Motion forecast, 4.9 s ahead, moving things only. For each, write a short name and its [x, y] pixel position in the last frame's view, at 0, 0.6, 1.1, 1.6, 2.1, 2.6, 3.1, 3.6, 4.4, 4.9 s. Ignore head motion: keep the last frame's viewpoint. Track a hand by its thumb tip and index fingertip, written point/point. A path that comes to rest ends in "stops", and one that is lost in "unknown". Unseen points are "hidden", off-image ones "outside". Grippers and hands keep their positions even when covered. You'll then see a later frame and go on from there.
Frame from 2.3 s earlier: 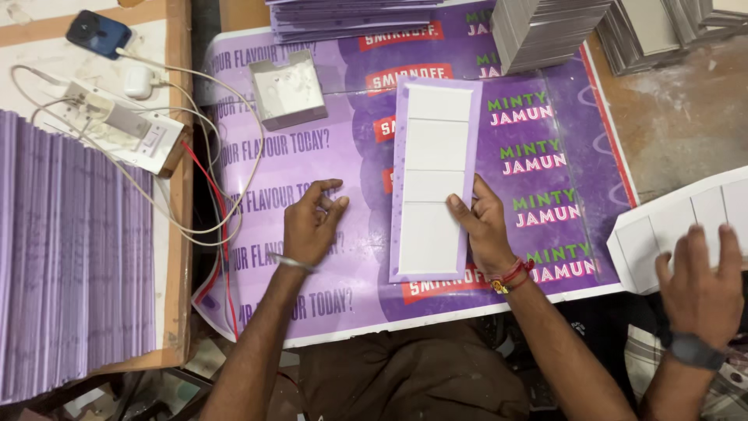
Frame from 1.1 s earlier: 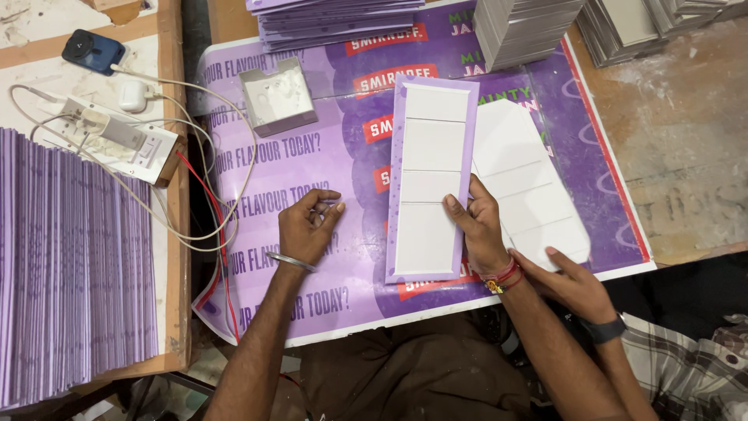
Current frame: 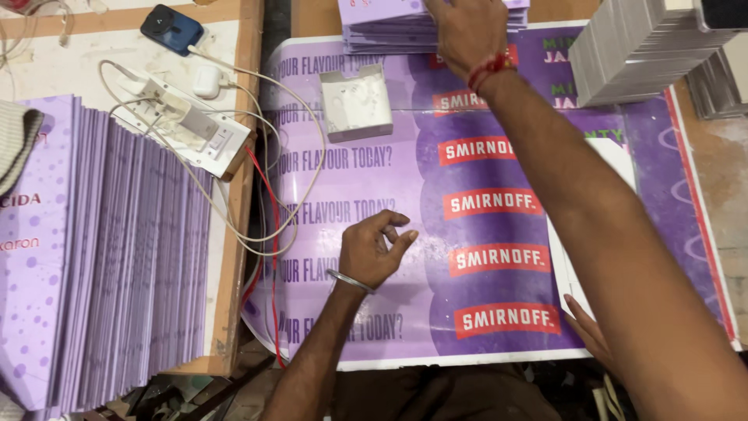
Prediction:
white box panel with purple flaps: [590, 222] [590, 222] [555, 290] [539, 291] [462, 326] [448, 288] [435, 304] [444, 305] [485, 269] [443, 273]
left hand: [414, 232]/[405, 219] [413, 231]/[405, 220] [405, 231]/[400, 220] [454, 342]/[421, 300] [407, 323]/[410, 293] [390, 274]/[388, 249] [505, 303]/[462, 267] [465, 304]/[407, 257] [423, 309]/[416, 291] [398, 270]/[402, 240]
right hand: [449, 7]/outside [470, 135]/[487, 86] [502, 365]/[539, 285] [538, 388]/[547, 379] [476, 329]/[464, 257] [488, 277]/[480, 241] [492, 277]/[477, 262] [478, 284]/[477, 267] [537, 276]/[541, 228] [479, 273]/[461, 236]

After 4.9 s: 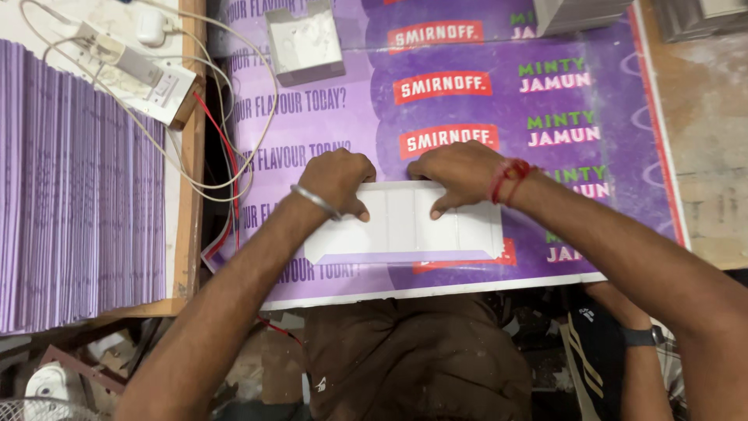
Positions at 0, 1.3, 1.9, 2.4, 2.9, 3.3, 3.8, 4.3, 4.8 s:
white box panel with purple flaps: [404, 221] [394, 207] [386, 230] [388, 227] [389, 233] [387, 237] [385, 233] [383, 246] [392, 246]
left hand: [360, 219]/[363, 190] [343, 248]/[299, 221] [348, 173]/[328, 122] [351, 173]/[338, 95] [358, 157]/[321, 116] [357, 186]/[345, 153] [354, 187]/[346, 155] [376, 189]/[339, 138] [420, 197]/[371, 139]
right hand: [435, 217]/[420, 183] [424, 232]/[425, 210] [410, 181]/[419, 157] [411, 179]/[416, 141] [409, 182]/[414, 134] [410, 179]/[403, 138] [404, 175]/[400, 144] [403, 186]/[404, 143] [410, 184]/[405, 146]

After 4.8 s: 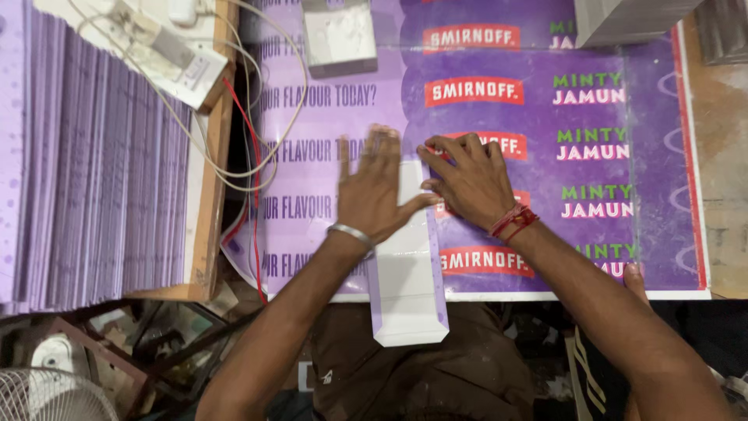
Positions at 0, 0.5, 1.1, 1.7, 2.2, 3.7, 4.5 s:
white box panel with purple flaps: [404, 250] [401, 256] [408, 273] [426, 246] [425, 233] [407, 239] [405, 240]
left hand: [438, 203]/[392, 139] [429, 214]/[370, 153] [389, 296]/[342, 245] [452, 269]/[439, 208] [398, 226]/[370, 193] [366, 180]/[359, 160] [388, 183]/[374, 151]
right hand: [427, 189]/[427, 149] [426, 192]/[431, 163] [443, 209]/[463, 191] [452, 357]/[457, 371] [413, 241]/[421, 190] [431, 184]/[439, 157] [426, 193]/[434, 134]

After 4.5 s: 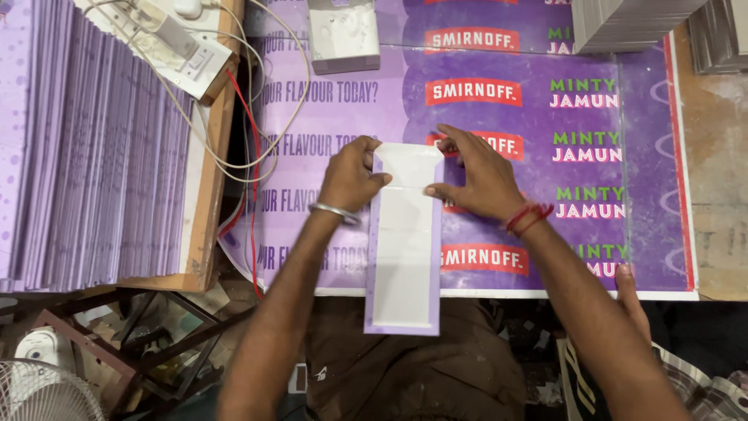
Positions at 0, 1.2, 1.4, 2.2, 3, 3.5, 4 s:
white box panel with purple flaps: [406, 239] [430, 274] [430, 272] [475, 289] [561, 306] [667, 250] [654, 238]
left hand: [389, 181]/[376, 149] [443, 223]/[409, 168] [409, 235]/[372, 183] [481, 229]/[477, 220] [661, 265]/[632, 248] [552, 236]/[555, 208] [516, 224]/[505, 199]
right hand: [427, 192]/[436, 133] [422, 194]/[420, 192] [422, 191]/[424, 185] [501, 234]/[520, 208] [619, 273]/[646, 268] outside outside

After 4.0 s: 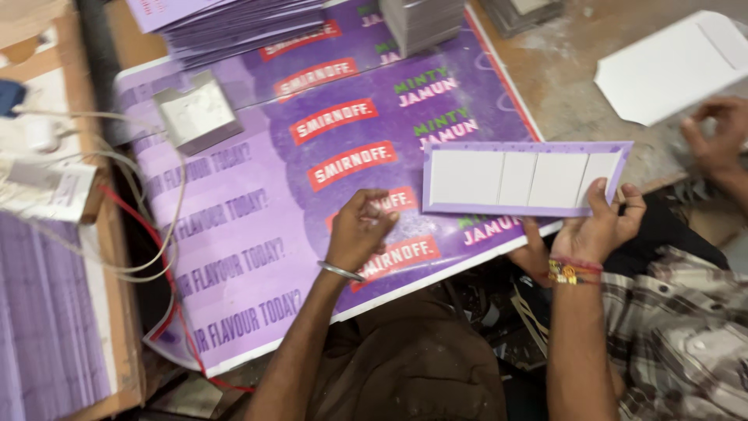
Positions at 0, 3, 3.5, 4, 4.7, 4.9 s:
left hand: [396, 216]/[384, 197] [294, 211]/[273, 219] [292, 208]/[272, 215] [288, 208]/[266, 210] [282, 211]/[257, 214] [282, 212]/[258, 217]

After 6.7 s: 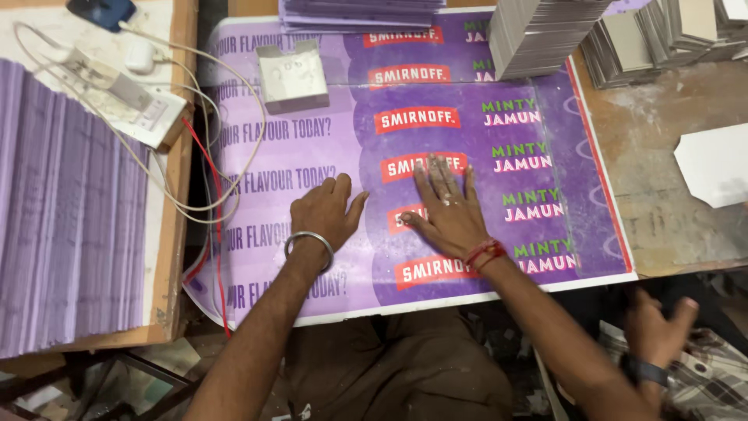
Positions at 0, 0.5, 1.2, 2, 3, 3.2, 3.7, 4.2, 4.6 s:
left hand: [367, 198]/[346, 199] [363, 195]/[342, 196] [368, 196]/[346, 198] [362, 195]/[344, 196] [377, 196]/[349, 189] [377, 196]/[354, 190] [470, 199]/[450, 150] [382, 140]/[374, 108] [484, 210]/[477, 140]
right hand: [410, 207]/[429, 156] [419, 196]/[435, 151] [561, 142]/[592, 118] [389, 238]/[385, 184] [367, 222]/[380, 168] [369, 223]/[378, 170] [367, 226]/[371, 172] [369, 218]/[387, 164] [370, 211]/[377, 161]

